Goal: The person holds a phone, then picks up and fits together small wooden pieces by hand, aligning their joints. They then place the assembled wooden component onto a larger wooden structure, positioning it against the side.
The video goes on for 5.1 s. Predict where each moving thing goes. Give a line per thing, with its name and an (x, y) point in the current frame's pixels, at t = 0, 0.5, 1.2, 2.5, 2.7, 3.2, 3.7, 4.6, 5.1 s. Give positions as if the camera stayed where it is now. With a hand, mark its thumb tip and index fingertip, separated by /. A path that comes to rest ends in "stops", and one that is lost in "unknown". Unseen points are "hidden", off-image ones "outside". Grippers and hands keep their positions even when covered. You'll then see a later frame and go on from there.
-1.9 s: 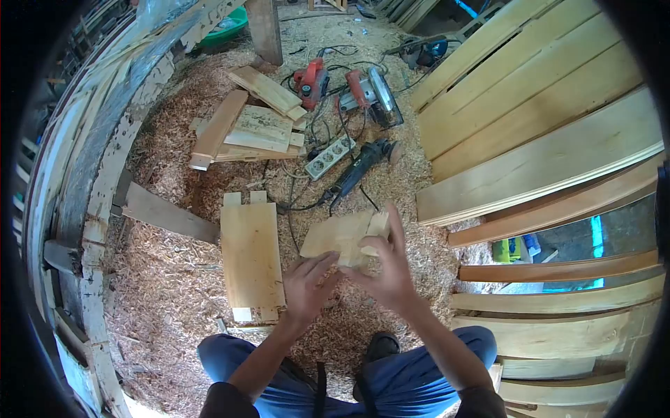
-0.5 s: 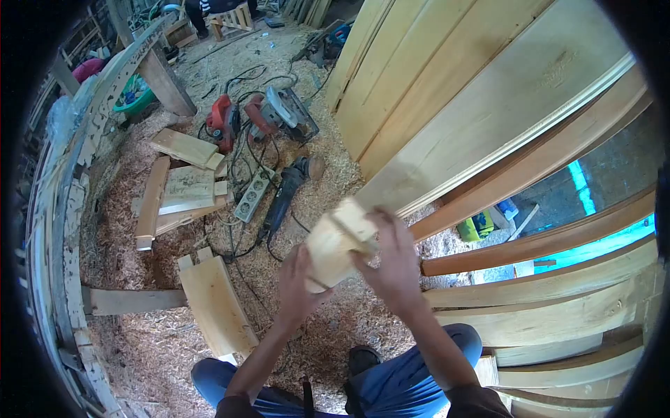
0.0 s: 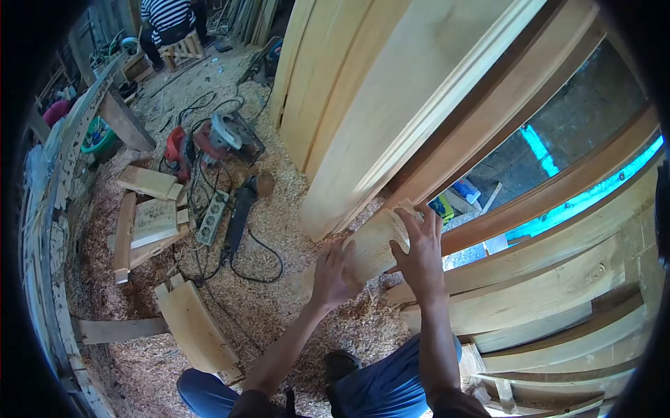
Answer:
narrow cream tenoned board: (366, 251) (372, 233) stops
wide yellow double-tenon board: (197, 328) (197, 328) (197, 328) (197, 327) (198, 328) (194, 323) (189, 329) (273, 326) (288, 295)
left hand: (362, 284)/(350, 240) (375, 265)/(366, 227) (251, 320)/(237, 299) (203, 359)/(190, 342) (202, 359)/(189, 342) (229, 382)/(205, 339) (218, 376)/(196, 347) (279, 385)/(252, 362) (305, 315)/(270, 260)
right hand: (394, 243)/(399, 210) (395, 235)/(403, 206) (288, 276)/(285, 252) (219, 371)/(212, 342) (224, 370)/(216, 342) (226, 354)/(207, 325) (198, 352)/(173, 319) (282, 320)/(269, 297) (292, 289)/(291, 256)

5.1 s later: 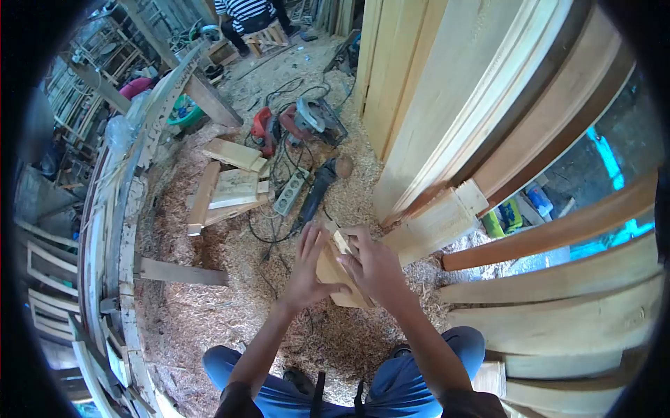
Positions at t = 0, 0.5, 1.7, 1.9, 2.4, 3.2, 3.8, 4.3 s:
wide yellow double-tenon board: (340, 266) (339, 263) (423, 269) (432, 268) (451, 275) (404, 263) stops
left hand: (349, 287)/(328, 230) (348, 268)/(329, 225) (391, 309)/(392, 265) (401, 303)/(399, 261) (421, 305)/(427, 270) (309, 263)/(300, 235) (242, 208)/(230, 191) (234, 232)/(224, 217)
right hand: (340, 258)/(346, 228) (360, 275)/(371, 260) (477, 259)/(483, 247) (479, 261)/(484, 248) (504, 282)/(516, 267) (350, 265)/(351, 240) (268, 203)/(267, 183) (248, 205)/(247, 189)

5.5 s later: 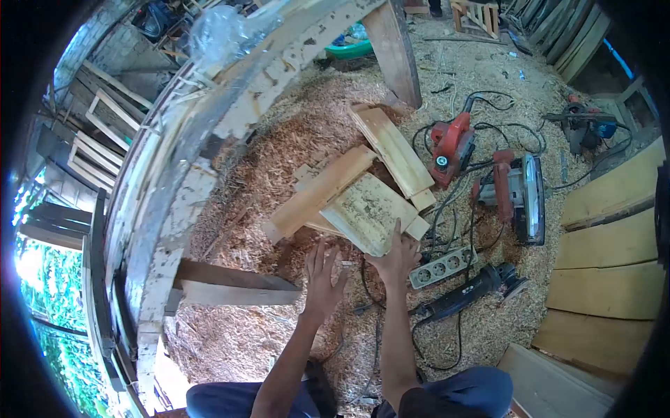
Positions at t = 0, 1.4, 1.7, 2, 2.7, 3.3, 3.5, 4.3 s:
wide pale double-tenon board: (372, 214) (426, 275) (429, 271) (430, 269) (416, 273) (394, 267) (382, 263) (372, 260)
left hand: (345, 272)/(337, 246) (361, 313)/(358, 268) (377, 334)/(377, 270) (419, 304)/(422, 206) (390, 277)/(364, 222) (345, 268)/(331, 230) (337, 271)/(313, 225) (340, 288)/(302, 224)
right hand: (367, 258)/(399, 222) (451, 356)/(438, 294) (461, 346)/(435, 301) (452, 348)/(424, 311) (469, 350)/(439, 325) (432, 313)/(431, 272) (399, 300)/(413, 253) (353, 281)/(375, 238)

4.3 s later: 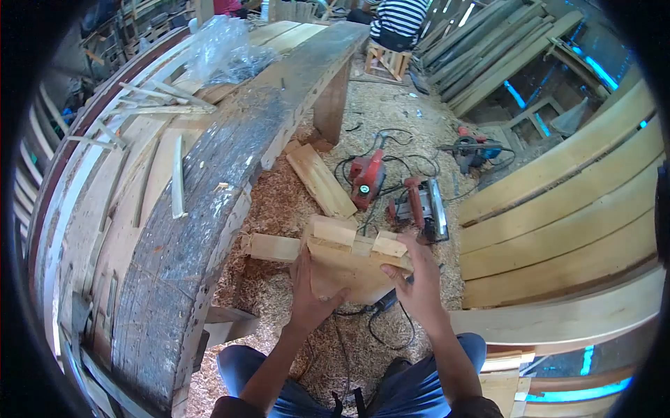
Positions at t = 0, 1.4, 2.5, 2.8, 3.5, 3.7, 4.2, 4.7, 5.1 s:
wide pale double-tenon board: (351, 266) (464, 342) (471, 340) stops
narrow reddish-brown tenoned board: (336, 275) (336, 275) (336, 275) (336, 275) (311, 273) (310, 267) (354, 288) (473, 362) (500, 375)
left hand: (345, 288)/(306, 245) (448, 376)/(465, 343) (440, 371)/(463, 353) (419, 362)/(432, 340) (297, 312)/(293, 289) (296, 313)/(296, 291) (342, 310)/(342, 281) (418, 358)/(430, 331) (434, 376)/(439, 346)
right hand: (383, 269)/(400, 237) (498, 365)/(516, 359) (495, 368)/(529, 358) (457, 360)/(485, 344) (306, 306)/(326, 286) (296, 302)/(322, 284) (363, 326)/(386, 295) (470, 376)/(479, 352) (501, 371)/(517, 355)

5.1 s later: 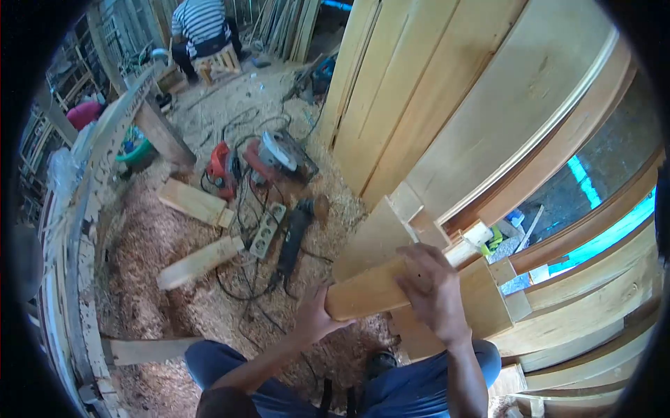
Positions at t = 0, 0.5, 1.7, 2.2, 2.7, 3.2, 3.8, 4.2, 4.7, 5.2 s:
wide pale double-tenon board: (379, 240) (379, 240) (366, 246) (353, 257) (366, 253) (364, 251) (388, 255) stops
narrow reddish-brown tenoned board: (375, 289) (352, 285) (362, 279) (351, 297) (368, 289) (367, 295) (386, 288) (387, 290) (388, 288) (387, 282)
left hand: (352, 319)/(332, 281) (328, 310)/(322, 285) (350, 300)/(344, 273) (347, 306)/(343, 281) (357, 301)/(352, 281) (352, 308)/(346, 285) (350, 308)/(343, 285) (358, 315)/(354, 277) (371, 322)/(365, 286) (364, 313)/(359, 276)
right hand: (398, 280)/(402, 246) (382, 259)/(375, 240) (380, 266)/(412, 243) (370, 279)/(398, 247) (377, 294)/(455, 241) (368, 310)/(427, 255) (396, 292)/(450, 242) (401, 296)/(450, 241) (406, 301)/(420, 258) (409, 299)/(419, 259)

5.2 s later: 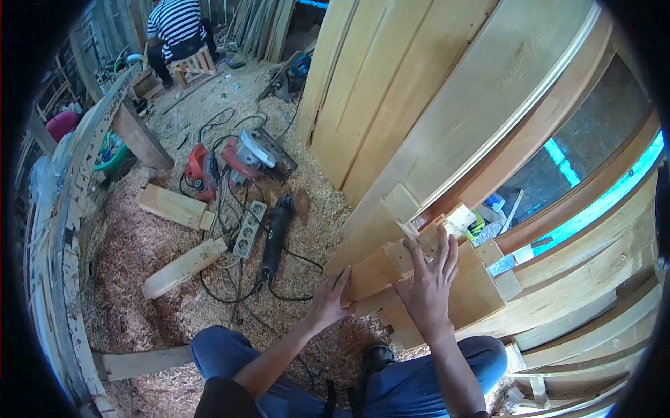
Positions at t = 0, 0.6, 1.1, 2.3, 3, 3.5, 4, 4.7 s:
narrow reddish-brown tenoned board: (375, 271) (364, 281) stops
narrow pale grooved board: (184, 268) (184, 268) (184, 268) (216, 288) (318, 283) (318, 271) (302, 257) (285, 275)
left hand: (354, 305)/(346, 267) (261, 299)/(238, 270) (196, 302)/(178, 285) (229, 305)/(207, 269) (314, 313)/(294, 268) (309, 304)/(285, 265) (298, 303)/(269, 264) (292, 298)/(253, 255)
right hand: (399, 285)/(407, 244) (285, 293)/(282, 258) (214, 276)/(209, 254) (245, 294)/(230, 257) (345, 299)/(340, 244) (347, 272)/(355, 218) (287, 287)/(319, 222) (273, 289)/(268, 263)

